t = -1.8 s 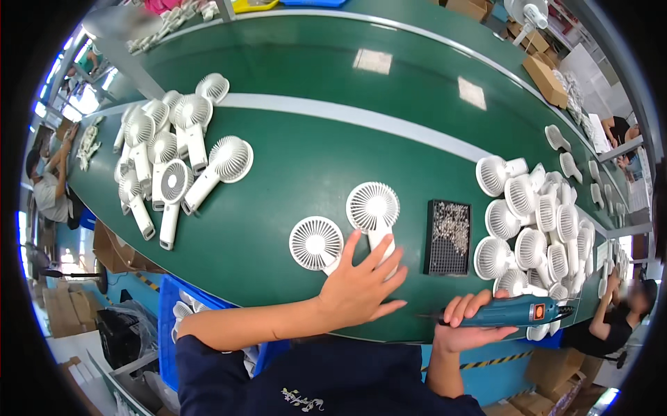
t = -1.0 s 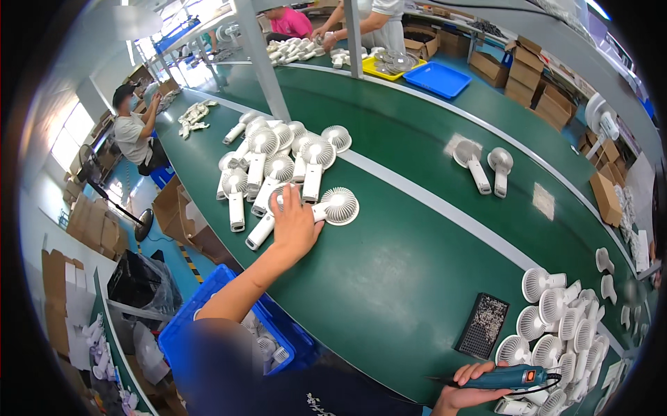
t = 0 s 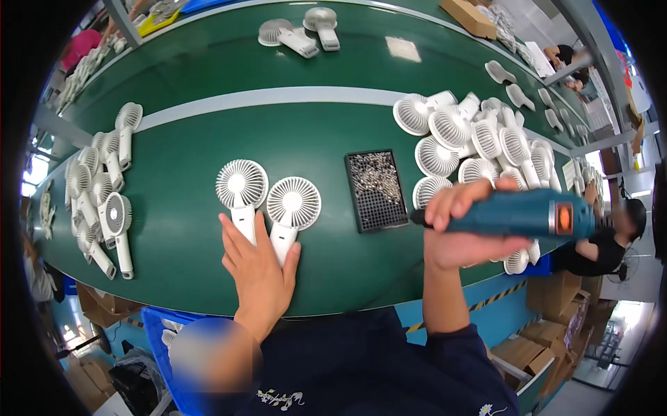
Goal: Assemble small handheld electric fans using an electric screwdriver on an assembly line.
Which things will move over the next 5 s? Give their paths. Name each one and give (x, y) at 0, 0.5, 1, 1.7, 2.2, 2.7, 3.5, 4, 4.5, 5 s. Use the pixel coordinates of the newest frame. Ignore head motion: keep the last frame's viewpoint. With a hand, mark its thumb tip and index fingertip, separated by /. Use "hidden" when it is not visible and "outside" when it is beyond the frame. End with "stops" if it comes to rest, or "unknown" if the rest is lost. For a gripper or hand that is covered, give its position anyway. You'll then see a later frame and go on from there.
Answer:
teal electric screwdriver: (511, 214) (478, 178) (485, 202) (472, 218) (465, 218) (466, 254) (473, 226) (470, 233) (456, 228) (456, 233)
white handheld fan: (291, 212) (304, 219) (304, 213) (307, 212) (308, 212) (305, 211) (294, 215) (281, 215) stops
white handheld fan: (242, 193) (254, 208) (261, 227) (262, 222) (262, 223) (262, 224) (257, 231) (250, 237) stops
left hand: (290, 248)/(252, 214) (329, 288)/(331, 244) (344, 248)/(349, 211) (353, 251)/(352, 240) (353, 259)/(350, 245) (353, 264)/(358, 238) (347, 254)/(349, 230) (344, 249)/(345, 225) (343, 251)/(343, 241) (343, 250)/(349, 226)
right hand: (534, 251)/(502, 171) (500, 210)/(453, 144) (528, 232)/(488, 157) (518, 244)/(469, 172) (506, 228)/(466, 181) (491, 296)/(458, 210) (502, 264)/(467, 182) (509, 271)/(475, 188) (500, 250)/(456, 185) (493, 260)/(455, 191)

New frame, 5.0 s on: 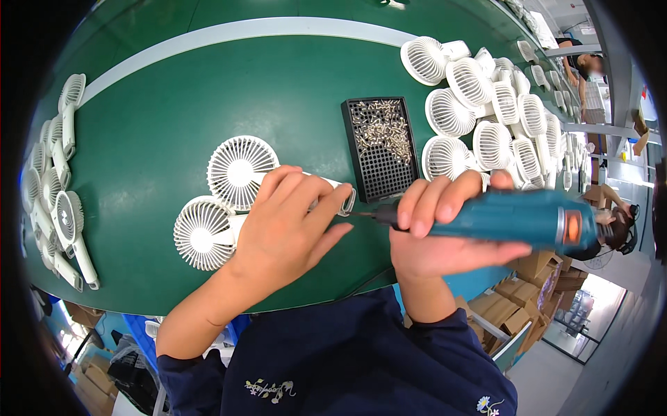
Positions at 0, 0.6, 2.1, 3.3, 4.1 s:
teal electric screwdriver: (496, 218) (468, 283) (502, 192) (463, 238) (466, 257)
white handheld fan: (256, 177) (254, 174) (251, 173) (243, 168) (245, 168)
left hand: (337, 222)/(347, 192) (330, 216)/(339, 191) (341, 224)/(337, 215) (292, 187)/(317, 185) (294, 192)/(317, 182)
right hand: (530, 255)/(505, 168) (457, 331)/(438, 229) (548, 231)/(509, 138) (501, 291)/(429, 163) (479, 307)/(438, 190)

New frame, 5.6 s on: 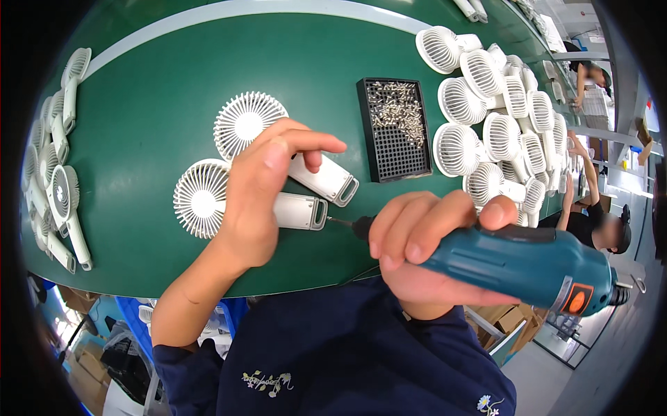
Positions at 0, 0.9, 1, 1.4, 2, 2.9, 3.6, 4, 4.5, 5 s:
teal electric screwdriver: (500, 262) (416, 326) (455, 308) (466, 247) (464, 248) (498, 232) (462, 215) (447, 203) (489, 174) (542, 177)
white handheld fan: (263, 135) (285, 123) (285, 123) (281, 122) (278, 123) (293, 137) (515, 18) stops
white handheld fan: (224, 202) (231, 192) (233, 192) (229, 192) (228, 194) (244, 187) (502, 12) stops
white handheld fan: (74, 77) (74, 77) (74, 77) (74, 77) (74, 77) (74, 77) (74, 77) (93, 61) (228, 111) (279, 128)
white handheld fan: hidden hidden hidden hidden hidden (56, 122) (56, 122) (64, 104) (156, 146) (206, 162)
left hand: (284, 148)/(333, 149) (295, 139)/(345, 158) (294, 140)/(343, 159) (289, 138)/(341, 158) (291, 139)/(341, 157) (294, 230)/(312, 155) (125, 32)/(97, 39) (108, 75)/(85, 91) (248, 167)/(208, 166) (316, 226)/(333, 167)
right hand: (528, 302)/(498, 212) (410, 331)/(407, 270) (497, 353)/(483, 264) (510, 307)/(469, 168) (504, 306)/(452, 169) (520, 254)/(488, 197) (484, 234)/(440, 187) (477, 215)/(430, 177) (508, 191)/(471, 155) (564, 196)/(541, 141)

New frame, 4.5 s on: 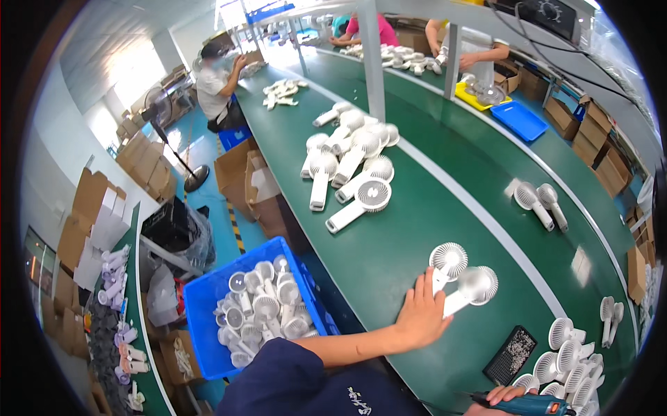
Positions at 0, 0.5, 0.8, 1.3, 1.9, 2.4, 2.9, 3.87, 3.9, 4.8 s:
teal electric screwdriver: (529, 406) (555, 415) (557, 403) (558, 383) (550, 388) (543, 391) (542, 379) (559, 382) (559, 383) (542, 396)
white handheld fan: (473, 288) (485, 316) (476, 302) stops
white handheld fan: (446, 265) (457, 298) (447, 300) (448, 316) (450, 316) (446, 315) (454, 315) (456, 316) (456, 315) (448, 316)
left hand: (447, 316)/(437, 295) (441, 368)/(479, 350) (438, 368)/(472, 342) (464, 373)/(493, 339) (471, 369)/(482, 362) (469, 366)/(472, 361) (468, 358)/(504, 338) (473, 354)/(493, 346) (473, 354)/(493, 345) (473, 362)/(480, 359)
right hand: outside/(531, 389) outside/(567, 396) outside/(566, 379) (550, 410)/(569, 358) (563, 409)/(571, 368) outside/(566, 366) (534, 412)/(553, 352) (552, 415)/(572, 357) (549, 415)/(570, 358) outside/(568, 371)

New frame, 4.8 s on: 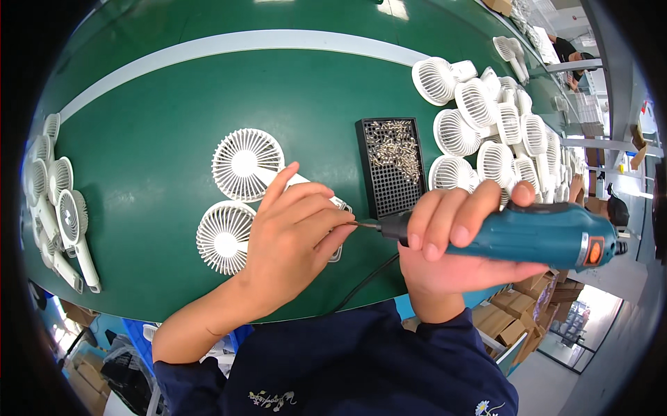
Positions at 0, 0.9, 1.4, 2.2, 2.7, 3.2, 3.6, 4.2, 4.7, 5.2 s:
teal electric screwdriver: (507, 234) (499, 274) (469, 287) (521, 190) (516, 237) (503, 226) (502, 221) (494, 287) (464, 306) (493, 303)
left hand: (343, 227)/(346, 220) (335, 231)/(355, 179) (332, 236)/(355, 178) (338, 223)/(359, 181) (349, 227)/(357, 209) (351, 238)/(344, 231) (353, 245)/(343, 237) (340, 253)/(354, 211) (338, 248)/(352, 189) (342, 247)/(357, 188)
right hand: (552, 272)/(534, 178) (511, 313)/(490, 223) (419, 282)/(428, 239) (539, 232)/(517, 147) (546, 279)/(525, 184) (541, 256)/(511, 176) (543, 250)/(508, 172) (517, 322)/(490, 248) (457, 317)/(443, 261) (517, 333)/(503, 261)

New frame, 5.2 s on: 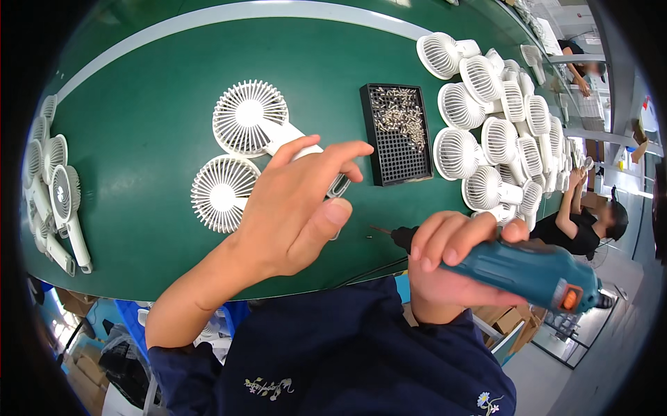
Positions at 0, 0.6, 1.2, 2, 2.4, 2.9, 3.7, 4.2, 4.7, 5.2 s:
teal electric screwdriver: (507, 271) (508, 265) (495, 242) (507, 255) (506, 252) (504, 272) (499, 283) (487, 322) (448, 330) (492, 255)
white handheld fan: (263, 126) (263, 125) (266, 123) (274, 117) (273, 118) (274, 117) (274, 116) (270, 118) (268, 120) (274, 113)
white handheld fan: (230, 196) (232, 194) (233, 190) (239, 185) (239, 185) (239, 184) (241, 183) (235, 190) (234, 193) (235, 182)
left hand: (350, 203)/(363, 148) (349, 219)/(361, 200) (343, 217)/(357, 206) (345, 245)/(343, 240) (342, 241)/(343, 237) (339, 239)/(340, 235) (335, 246)/(335, 242) (351, 207)/(370, 183) (362, 200)/(372, 175) (347, 211)/(348, 163)
right hand: (530, 306)/(517, 225) (527, 299)/(511, 222) (514, 273)/(480, 201) (533, 292)/(517, 207) (532, 289)/(520, 206) (529, 309)/(521, 231) (516, 308)/(482, 250) (494, 332)/(483, 293) (431, 321)/(424, 281) (514, 282)/(488, 218)

